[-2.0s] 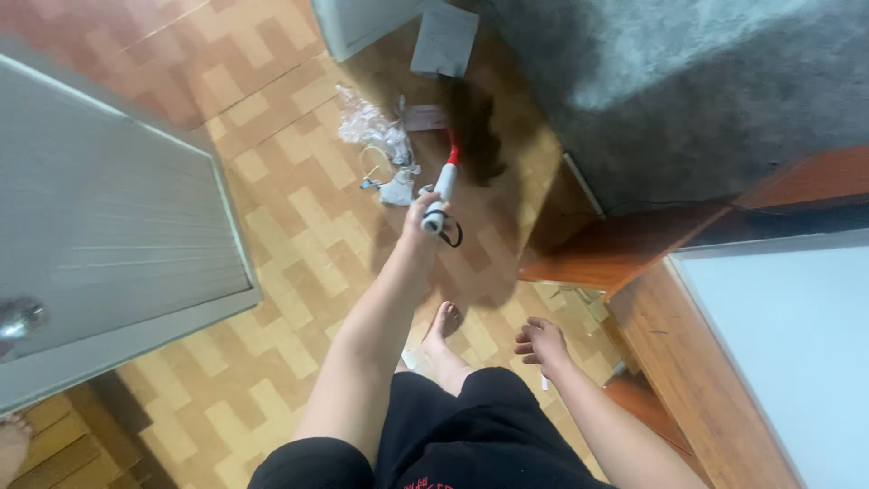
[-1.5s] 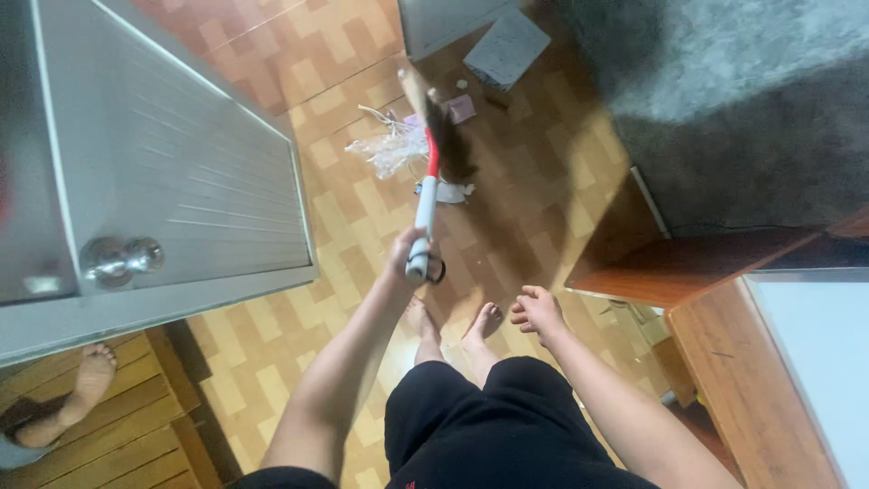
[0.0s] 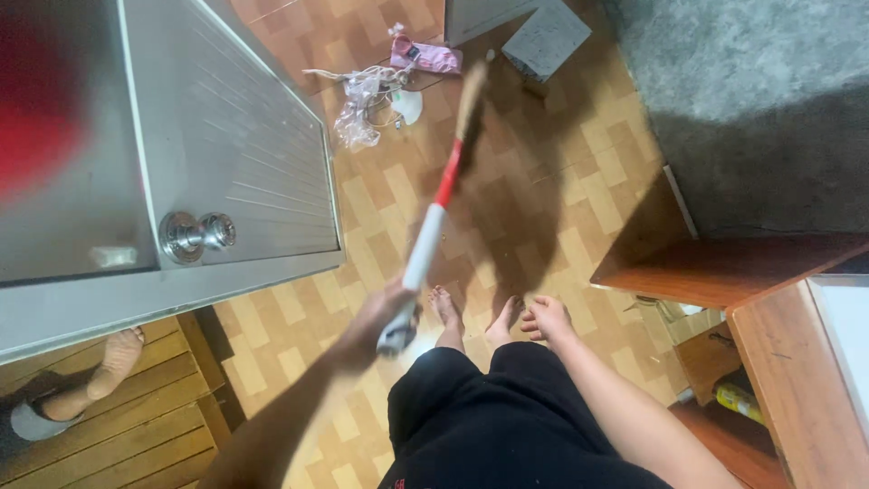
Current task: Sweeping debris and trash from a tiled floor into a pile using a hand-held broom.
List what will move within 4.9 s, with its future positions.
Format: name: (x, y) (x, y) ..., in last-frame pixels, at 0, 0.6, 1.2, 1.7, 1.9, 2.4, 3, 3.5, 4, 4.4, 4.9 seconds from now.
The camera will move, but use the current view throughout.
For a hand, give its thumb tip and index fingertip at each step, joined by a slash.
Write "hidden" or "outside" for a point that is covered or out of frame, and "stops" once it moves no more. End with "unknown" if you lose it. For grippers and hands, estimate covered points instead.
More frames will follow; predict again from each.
straw broom with red and white handle: (440, 205) (408, 243) (409, 254) (406, 219) (401, 200) (407, 270) (466, 154) outside (606, 15) outside (542, 45)
large white paper sheet: (546, 39) (546, 39) (546, 39) (546, 39) (546, 39) (546, 39) (546, 39) (546, 39) outside outside outside
small brown cardboard tube: (534, 92) (534, 92) (534, 92) (534, 92) (534, 92) (534, 92) (534, 92) (528, 82) (522, 70) (516, 59) hidden
left hand: (411, 289)/(422, 282) (381, 283)/(384, 291) (369, 342)/(385, 321) (387, 279)/(392, 276) (392, 304)/(394, 275) (365, 322)/(372, 316) (438, 253)/(440, 229) (653, 49)/(654, 52) (615, 47)/(623, 61) (668, 39)/(674, 48) (554, 66)/(563, 69)
right hand: (532, 306)/(535, 296) (508, 306)/(510, 298) (495, 301)/(500, 291) (513, 302)/(517, 292) (525, 317)/(527, 308) (497, 283)/(498, 274) (522, 240)/(515, 240) (624, 50)/(621, 61) (579, 92)/(580, 103) (694, 42)/(687, 59) (548, 85)/(548, 95)

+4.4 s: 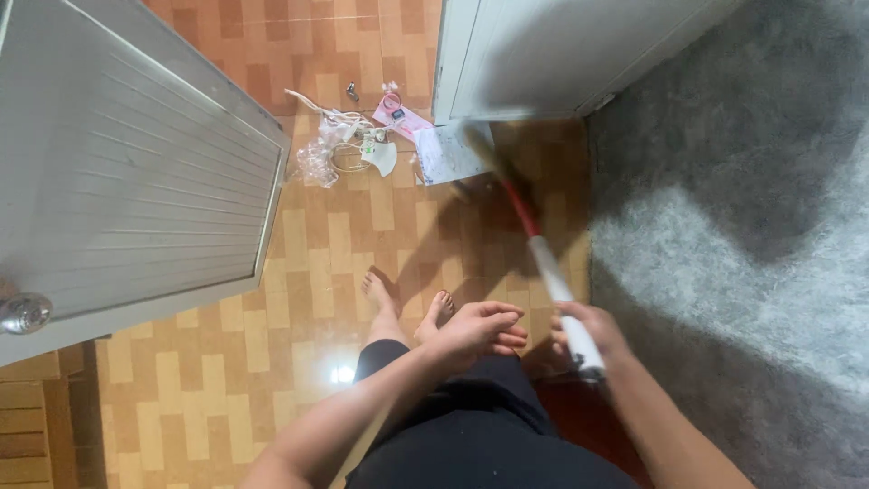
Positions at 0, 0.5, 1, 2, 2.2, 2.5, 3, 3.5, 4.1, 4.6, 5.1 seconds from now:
straw broom with red and white handle: (535, 235) (456, 216) (356, 183) (312, 118) (321, 107) (328, 158) (336, 114) (518, 144) (465, 146) (340, 127) (307, 210)
large white paper sheet: (452, 152) (414, 150) (332, 108) (302, 17) outside outside stops
pink flat packet: (402, 120) (402, 120) hidden hidden (267, 8) (356, 9) stops
small brown cardboard tube: (462, 189) hidden hidden hidden (310, 116) (346, 124) stops
small pink tape ring: (390, 101) (390, 101) (390, 101) outside outside stops
left hand: (508, 313)/(519, 315) (416, 279)/(429, 279) (345, 246)/(356, 245) (298, 229)/(307, 225) (315, 234)/(323, 230) (330, 228)/(340, 224) (336, 232)/(345, 229) (494, 204)/(503, 204) (456, 187)/(453, 184) (368, 207)/(398, 200) (325, 227)/(341, 226)
right hand: (557, 301)/(551, 308) (446, 256)/(448, 261) (367, 229)/(365, 242) (341, 159)/(334, 174) (358, 164)/(344, 170) (360, 195)/(349, 206) (384, 174)/(363, 180) (579, 191)/(553, 199) (490, 168)/(492, 178) (408, 179)/(395, 203) (354, 195)/(353, 210)

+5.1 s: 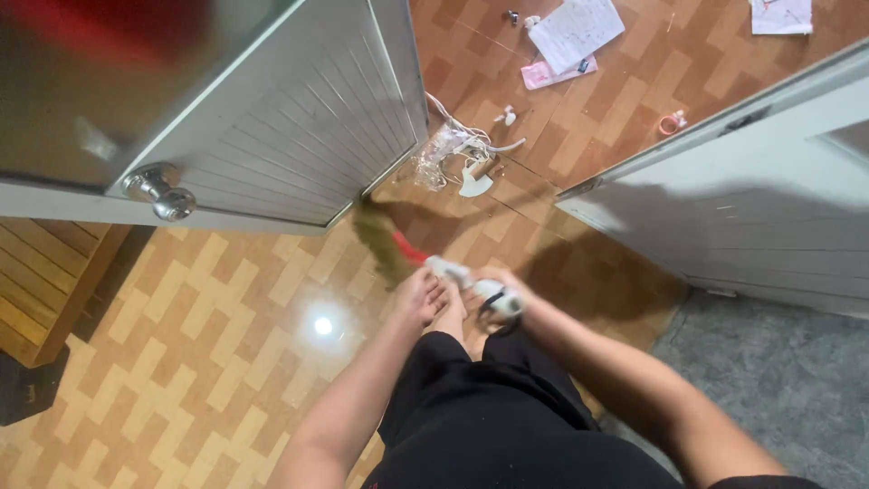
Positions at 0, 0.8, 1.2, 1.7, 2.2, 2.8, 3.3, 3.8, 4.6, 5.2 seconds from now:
straw broom with red and white handle: (426, 259) (484, 121) (511, 181) (545, 77) (550, 141) (478, 203) (499, 211) (379, 414) (404, 441) outside
tangle of clear plastic wrap and white cord: (444, 152) (495, 63) (516, 61) outside (557, 9) stops
white face mask: (474, 182) (457, 114) (483, 108) outside outside stops
small brown cardboard tube: (483, 167) (483, 167) (483, 167) (554, 7) hidden hidden hidden hidden hidden hidden
left hand: (425, 269)/(436, 274) (446, 246)/(449, 248) (481, 229)/(485, 229) (495, 222)/(496, 222) (520, 206)/(519, 206) (490, 221)/(504, 228) (511, 236)/(522, 241) (418, 468)/(425, 449) (430, 477)/(438, 471) outside
right hand: (472, 275)/(462, 283) (527, 184)/(519, 192) (573, 201)/(560, 210) (571, 146)/(569, 156) (600, 162)/(589, 174) (526, 257)/(518, 268) (509, 262)/(512, 277) (451, 409)/(458, 424) (428, 419)/(428, 425) (433, 441)/(435, 444)

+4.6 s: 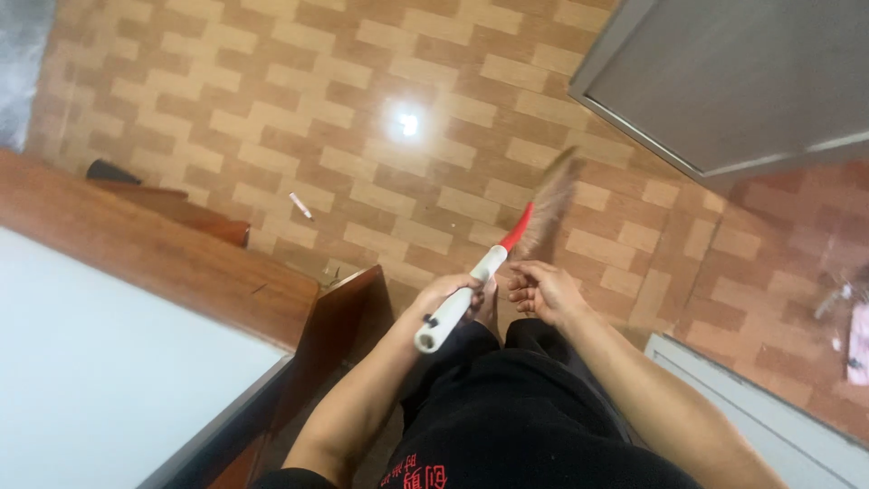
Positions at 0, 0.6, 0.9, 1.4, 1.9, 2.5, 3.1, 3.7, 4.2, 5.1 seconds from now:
straw broom with red and white handle: (502, 249) (373, 226) (439, 230) (324, 182) (400, 206) (364, 136) (434, 152) (536, 199) (603, 281) (667, 319)
left hand: (476, 283)/(480, 289) (417, 254)/(410, 255) (440, 283)/(440, 276) (391, 227)/(389, 229) (414, 294)/(410, 277) (408, 203)/(405, 206) (409, 257)/(409, 254) (564, 293)/(559, 299) (580, 407)/(556, 355) (622, 433)/(612, 396)
right hand: (522, 266)/(509, 267) (501, 276)/(490, 278) (497, 271)/(485, 275) (504, 263)/(493, 267) (483, 258)/(475, 259) (502, 277)/(493, 279) (527, 264)/(517, 261) (581, 303)/(567, 301) (544, 349)/(544, 336) (593, 374)/(584, 377)

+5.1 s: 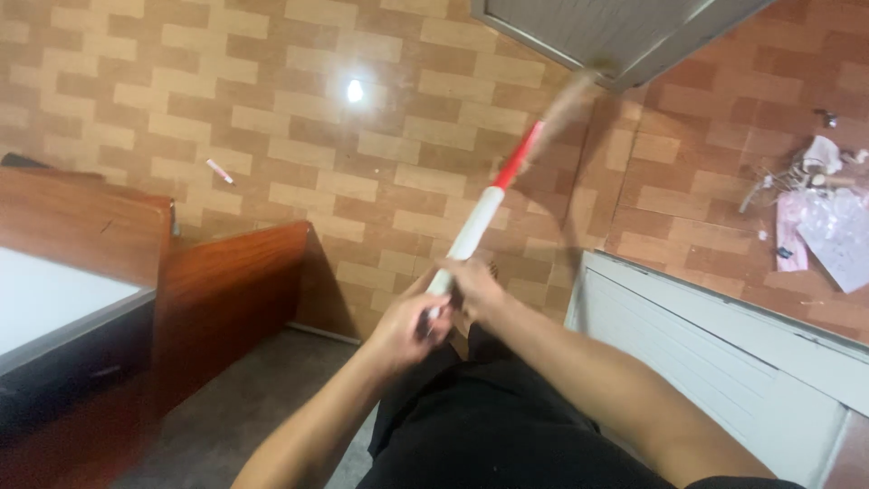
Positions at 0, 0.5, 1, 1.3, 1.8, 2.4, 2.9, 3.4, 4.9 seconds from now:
straw broom with red and white handle: (497, 189) (317, 228) (479, 199) (374, 245) (416, 261) (355, 309) (362, 331) (292, 329) (699, 157)
left hand: (446, 300)/(447, 272) (367, 293)/(358, 286) (435, 319)/(430, 275) (389, 364)/(372, 329) (440, 340)/(430, 318) (368, 418)/(359, 393) (401, 381)/(402, 377) (344, 416)/(329, 383) (599, 208)/(606, 184)
right hand: (442, 260)/(439, 267) (410, 285)/(400, 292) (441, 257)/(442, 258) (374, 314)/(370, 325) (422, 302)/(420, 314) (355, 367)/(364, 360) (388, 346)/(401, 341) (327, 357)/(336, 369) (614, 184)/(593, 193)

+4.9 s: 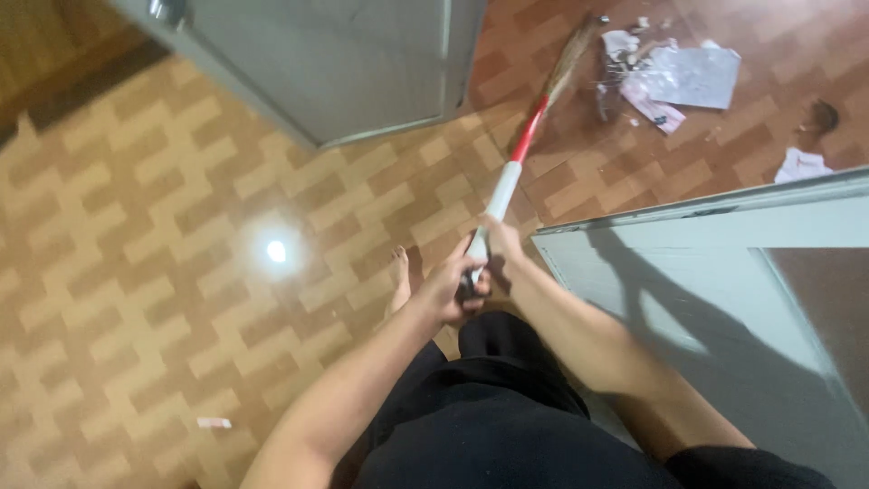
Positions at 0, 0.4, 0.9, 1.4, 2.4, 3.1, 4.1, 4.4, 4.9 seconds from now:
straw broom with red and white handle: (515, 163) (464, 210) (498, 140) (447, 173) (495, 258) (509, 327) (459, 233) (472, 189) (460, 122)
left hand: (480, 258)/(474, 231) (412, 263)/(427, 240) (460, 183)/(471, 175) (355, 219)/(390, 194) (495, 308)/(494, 308) (500, 371)/(495, 361) (457, 285)/(456, 280) (429, 253)/(446, 226) (435, 179)/(436, 164)
right hand: (485, 215)/(479, 231) (428, 239)/(408, 254) (471, 167)/(454, 172) (394, 205)/(373, 211) (481, 276)/(459, 279) (490, 327)/(474, 340) (457, 247)/(441, 259) (455, 221)/(438, 224) (449, 156)/(436, 166)

